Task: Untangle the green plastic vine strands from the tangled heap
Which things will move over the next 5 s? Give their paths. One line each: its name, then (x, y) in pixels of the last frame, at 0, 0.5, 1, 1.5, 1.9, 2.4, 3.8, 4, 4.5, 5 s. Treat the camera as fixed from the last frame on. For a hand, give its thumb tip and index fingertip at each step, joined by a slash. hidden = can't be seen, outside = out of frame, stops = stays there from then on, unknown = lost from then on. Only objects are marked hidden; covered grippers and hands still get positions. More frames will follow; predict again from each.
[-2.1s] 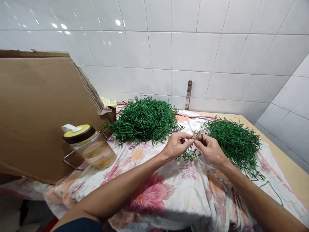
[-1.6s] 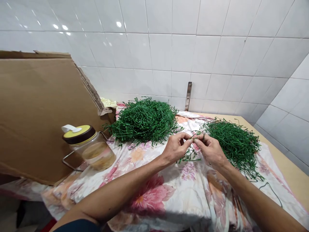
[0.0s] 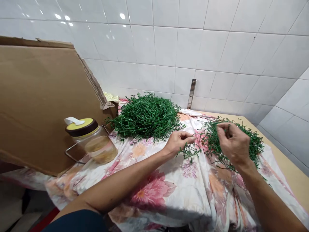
small tangle of green plastic vine strands: (189, 150) (188, 147) (190, 148) (193, 149) (191, 151) (191, 150) (187, 139) (190, 142) (194, 144) (195, 146)
left hand: (197, 140)/(195, 143) (195, 134)/(192, 137) (197, 139)/(193, 138) (198, 138)/(193, 140) (195, 142)/(195, 142) (195, 140)/(193, 143) (190, 128)/(186, 134) (194, 132)/(190, 137) (196, 137)/(196, 134) (196, 138)/(197, 137)
right hand: (219, 128)/(217, 128) (237, 129)/(232, 123) (196, 142)/(193, 139) (199, 138)/(199, 140) (200, 139)/(197, 139) (197, 140)/(196, 141) (208, 133)/(205, 133) (232, 124)/(230, 121) (206, 136)/(201, 134) (201, 138)/(201, 140)

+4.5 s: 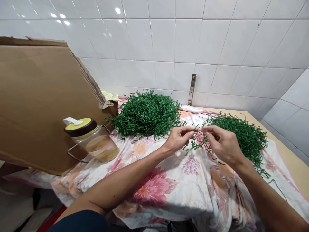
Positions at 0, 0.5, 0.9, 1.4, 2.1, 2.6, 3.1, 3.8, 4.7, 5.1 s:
small tangle of green plastic vine strands: (195, 141) (196, 143) (194, 144) (194, 146) (194, 149) (203, 143) (191, 142) stops
left hand: (197, 133)/(197, 131) (198, 135)/(198, 134) (197, 135)/(197, 136) (198, 136)/(196, 139) (196, 135)/(192, 139) (199, 138)/(198, 140) (197, 129)/(191, 132) stops
right hand: (208, 133)/(203, 130) (202, 135)/(202, 137) (198, 136)/(198, 139) (199, 138)/(199, 138) (197, 139)/(197, 142) (210, 131)/(210, 133) (250, 118)/(249, 116) (199, 140)/(197, 139) (202, 139)/(200, 139) (204, 134)/(203, 133)

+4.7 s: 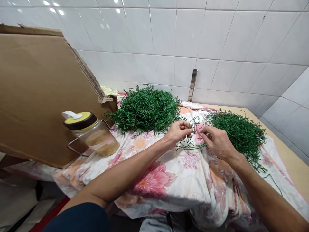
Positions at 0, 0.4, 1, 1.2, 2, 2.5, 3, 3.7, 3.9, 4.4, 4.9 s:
small tangle of green plastic vine strands: (191, 139) (192, 140) (192, 142) (192, 143) (193, 140) (192, 141) (190, 144) (189, 144) stops
left hand: (195, 131)/(191, 128) (194, 130)/(189, 127) (195, 134)/(196, 131) (196, 134)/(195, 132) (195, 132)/(193, 137) stops
right hand: (202, 134)/(200, 135) (204, 130)/(203, 129) (195, 139)/(194, 138) (196, 138)/(194, 138) (200, 135)/(196, 134) (198, 135)/(197, 136) (194, 139)/(197, 140) (194, 140)/(194, 136) (199, 139)/(195, 136) (198, 135)/(195, 131) (192, 141)/(191, 139)

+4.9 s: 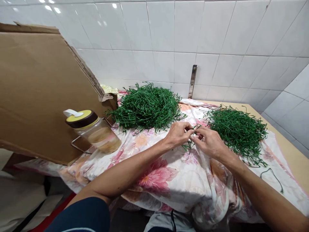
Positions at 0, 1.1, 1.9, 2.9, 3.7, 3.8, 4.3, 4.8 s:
small tangle of green plastic vine strands: (189, 142) (191, 140) (191, 140) (190, 141) (187, 143) (187, 139) (187, 131) (188, 132)
left hand: (194, 131)/(193, 133) (197, 128)/(194, 133) (199, 128)/(193, 133) (199, 130)/(193, 134) (194, 132)/(191, 134) (189, 127)/(187, 130) (194, 124)/(188, 127) (194, 123)/(189, 127)
right hand: (192, 137)/(192, 135) (198, 133)/(196, 132) (198, 132)/(198, 134) (196, 134)/(197, 136) (195, 137)/(195, 139) (193, 138)/(193, 140) (217, 118)/(217, 120) (225, 114)/(225, 114)

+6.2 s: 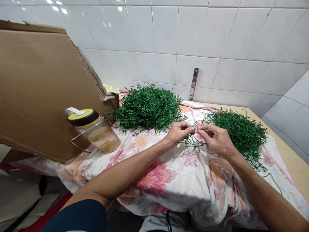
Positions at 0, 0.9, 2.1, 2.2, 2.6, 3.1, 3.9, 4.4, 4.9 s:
left hand: (199, 128)/(193, 133) (200, 133)/(196, 135) (194, 132)/(190, 135) (193, 132)/(190, 134) (191, 130)/(191, 133) (196, 132)/(189, 139) (195, 128)/(188, 134) (200, 129)/(194, 137) (197, 127)/(192, 133)
right hand: (199, 132)/(198, 132) (197, 134)/(198, 141) (193, 138)/(193, 141) (193, 137)/(192, 139) (195, 132)/(193, 131) (196, 137)/(193, 139) (211, 123)/(208, 125) (223, 121)/(223, 113) (197, 138)/(196, 137)

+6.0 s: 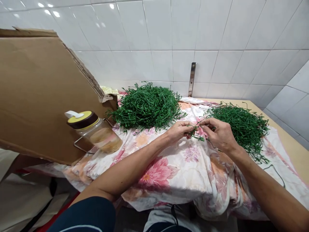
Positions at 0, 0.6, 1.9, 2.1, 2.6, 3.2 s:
right hand: (203, 126)/(200, 126) (201, 128)/(198, 129) (206, 124)/(204, 122) (197, 129)/(197, 127) stops

